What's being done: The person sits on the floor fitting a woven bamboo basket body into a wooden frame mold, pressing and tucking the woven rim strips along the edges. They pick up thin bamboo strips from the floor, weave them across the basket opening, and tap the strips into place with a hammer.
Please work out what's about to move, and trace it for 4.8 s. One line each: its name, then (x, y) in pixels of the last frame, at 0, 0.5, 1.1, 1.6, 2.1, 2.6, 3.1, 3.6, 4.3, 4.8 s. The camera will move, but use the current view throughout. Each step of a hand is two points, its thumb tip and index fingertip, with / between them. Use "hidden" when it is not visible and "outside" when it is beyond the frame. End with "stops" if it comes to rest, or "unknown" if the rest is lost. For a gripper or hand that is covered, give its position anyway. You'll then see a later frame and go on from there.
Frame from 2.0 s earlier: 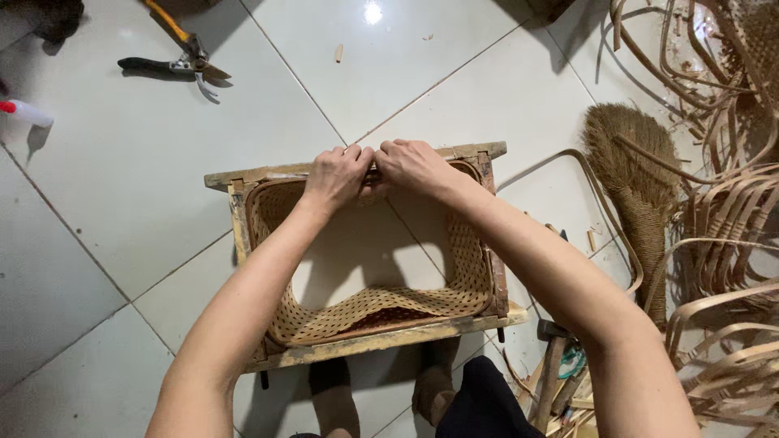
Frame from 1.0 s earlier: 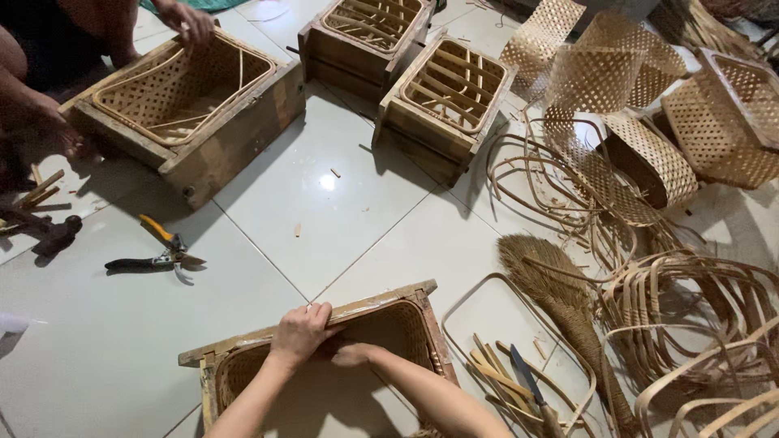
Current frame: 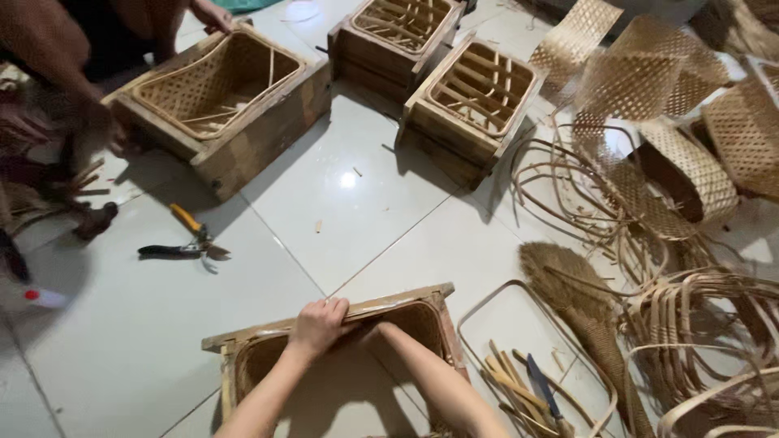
rectangular bamboo strip hoop: (514, 282) (514, 282) (514, 282) (514, 282) (514, 282) (557, 326) (388, 222) (349, 287) (338, 334) (344, 314)
left hand: (357, 322)/(342, 308) outside/(371, 437) outside outside outside outside outside/(452, 430) outside/(400, 437) outside outside/(370, 435)
right hand: (321, 336)/(312, 330) outside outside outside (487, 386)/(493, 380) (534, 414)/(538, 408) outside/(483, 434) (446, 288)/(435, 276) (383, 323)/(382, 320) (415, 294)/(408, 288)

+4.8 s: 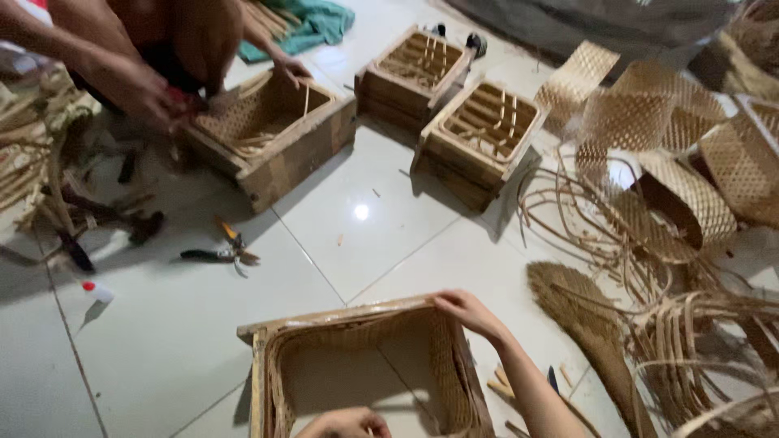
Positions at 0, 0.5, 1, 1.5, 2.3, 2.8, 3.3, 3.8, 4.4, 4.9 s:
rectangular bamboo strip hoop: (363, 321) (364, 328) (365, 336) (385, 328) (377, 362) (376, 363) (374, 375) (377, 363) (372, 336) (363, 341)
left hand: outside (386, 427)/(395, 412) (475, 416)/(486, 388) (354, 358)/(356, 336) (349, 378)/(349, 369) (352, 374)/(348, 372) (347, 387)/(343, 382) (352, 377)/(349, 375) (347, 339)/(350, 340) (340, 351)/(344, 349)
right hand: (430, 300)/(424, 296) (445, 329)/(435, 314) (455, 365)/(441, 328) (453, 348)/(441, 321) (459, 393)/(447, 359) (461, 403)/(441, 371) (467, 413)/(441, 378) (449, 398)/(446, 371) (409, 364)/(392, 336) (388, 348)/(381, 332)

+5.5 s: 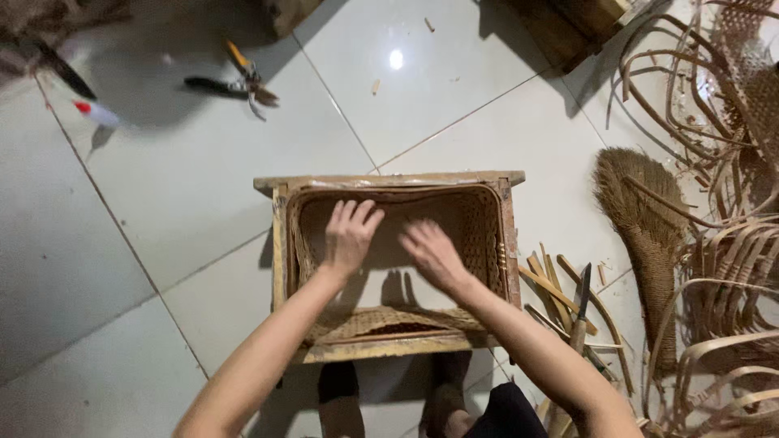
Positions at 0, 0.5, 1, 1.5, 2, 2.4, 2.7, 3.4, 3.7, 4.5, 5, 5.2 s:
rectangular bamboo strip hoop: (389, 204) (372, 307) (376, 312) (426, 315) (426, 314) (402, 317) (402, 317) (402, 317) (402, 317) (402, 317) hidden hidden
left hand: (368, 220)/(376, 212) (332, 311)/(329, 301) (346, 310)/(348, 312) (399, 315)/(399, 310) (382, 330)/(400, 334) (381, 208)/(390, 206) (378, 202)/(382, 195) (374, 208)/(378, 186) (364, 190)/(376, 180) (387, 358)/(386, 346) (386, 338)/(384, 330) (389, 330)/(394, 320)
right hand: (415, 246)/(401, 232) (396, 308)/(394, 302) (401, 310)/(395, 304) (470, 316)/(479, 318) (469, 312)/(481, 313) (428, 215)/(416, 200) (415, 203)/(407, 194) (404, 184)/(400, 189) (416, 191)/(408, 189) (399, 358)/(396, 346) (404, 351)/(398, 342) (410, 352)/(402, 340)

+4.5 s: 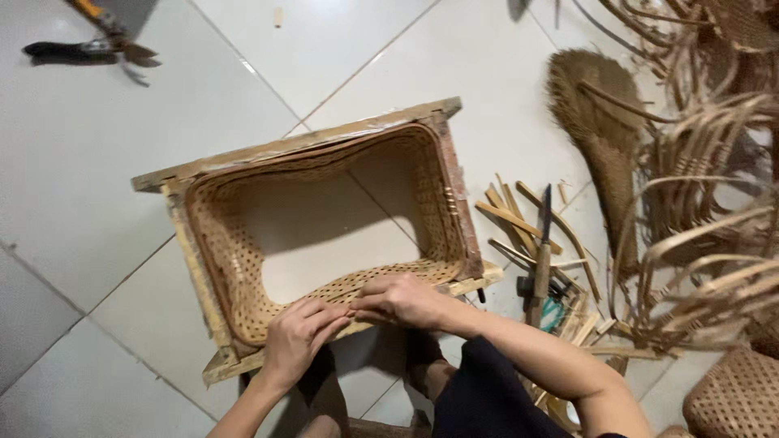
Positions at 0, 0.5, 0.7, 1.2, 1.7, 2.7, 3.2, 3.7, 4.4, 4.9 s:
left hand: (346, 322)/(343, 309) (349, 297)/(346, 289) (350, 288)/(353, 278) (340, 291)/(356, 267) (342, 312)/(348, 268) (343, 315)/(358, 277) (355, 300)/(357, 264) (356, 296)/(358, 263) (354, 311)/(346, 280) (287, 322)/(275, 296)
right hand: (359, 319)/(354, 307) (365, 310)/(358, 302) (371, 309)/(361, 299) (367, 303)/(350, 279) (368, 322)/(347, 278) (376, 307)/(349, 281) (380, 285)/(350, 262) (376, 263)/(350, 253) (382, 288)/(359, 272) (384, 288)/(360, 266)

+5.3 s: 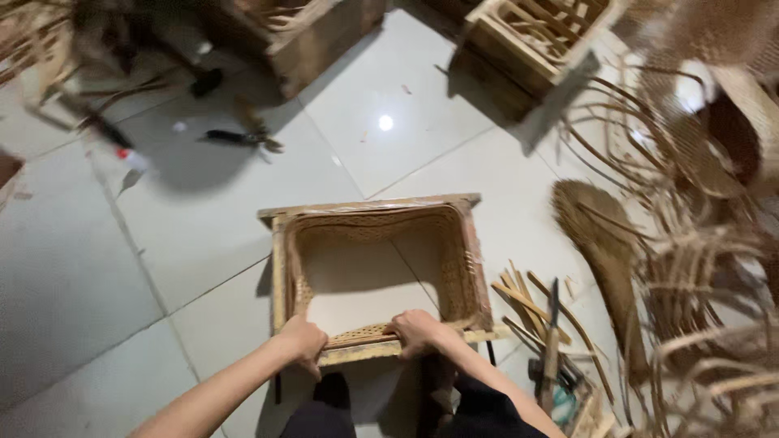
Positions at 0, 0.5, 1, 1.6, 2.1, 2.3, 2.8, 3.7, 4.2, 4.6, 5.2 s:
rectangular bamboo strip hoop: hidden hidden outside outside outside outside (687, 285) (397, 180) (371, 181) (374, 187) (371, 195)
left hand: (315, 383)/(311, 353) (353, 374)/(369, 339) (346, 384)/(368, 341) (344, 384)/(365, 343) (340, 386)/(365, 344) (341, 387)/(364, 346) (464, 372)/(477, 327) (332, 347)/(333, 330) (325, 350)/(320, 335) (324, 378)/(319, 337) (325, 375)/(316, 339)
right hand: (402, 356)/(385, 334) (375, 371)/(370, 338) (622, 429)/(629, 422) outside outside outside (494, 349)/(520, 346) (406, 348)/(370, 327) (374, 347)/(359, 334) (375, 345)/(359, 340) (296, 258)/(303, 259)

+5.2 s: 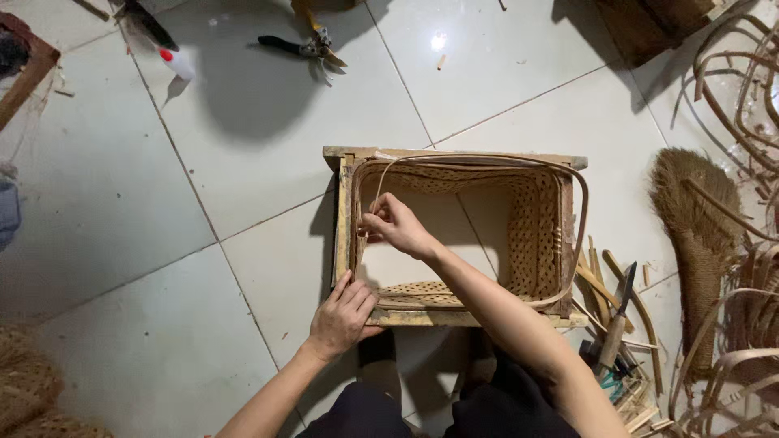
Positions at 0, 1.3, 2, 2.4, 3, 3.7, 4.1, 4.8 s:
rectangular bamboo strip hoop: (475, 155) (478, 156) (467, 134) (466, 145) (476, 160) (479, 164) (479, 172) (485, 177)
left hand: (377, 332)/(372, 296) (378, 338)/(371, 306) (379, 341)/(365, 314) (378, 342)/(367, 313) (372, 343)/(358, 314) (378, 332)/(366, 304) stops
right hand: (361, 210)/(367, 211) (438, 279)/(435, 267) (566, 190)/(558, 198) (556, 243)/(569, 233) (536, 334)/(530, 308) (533, 322)/(529, 304) (527, 338)/(535, 314) (559, 344)/(565, 329)

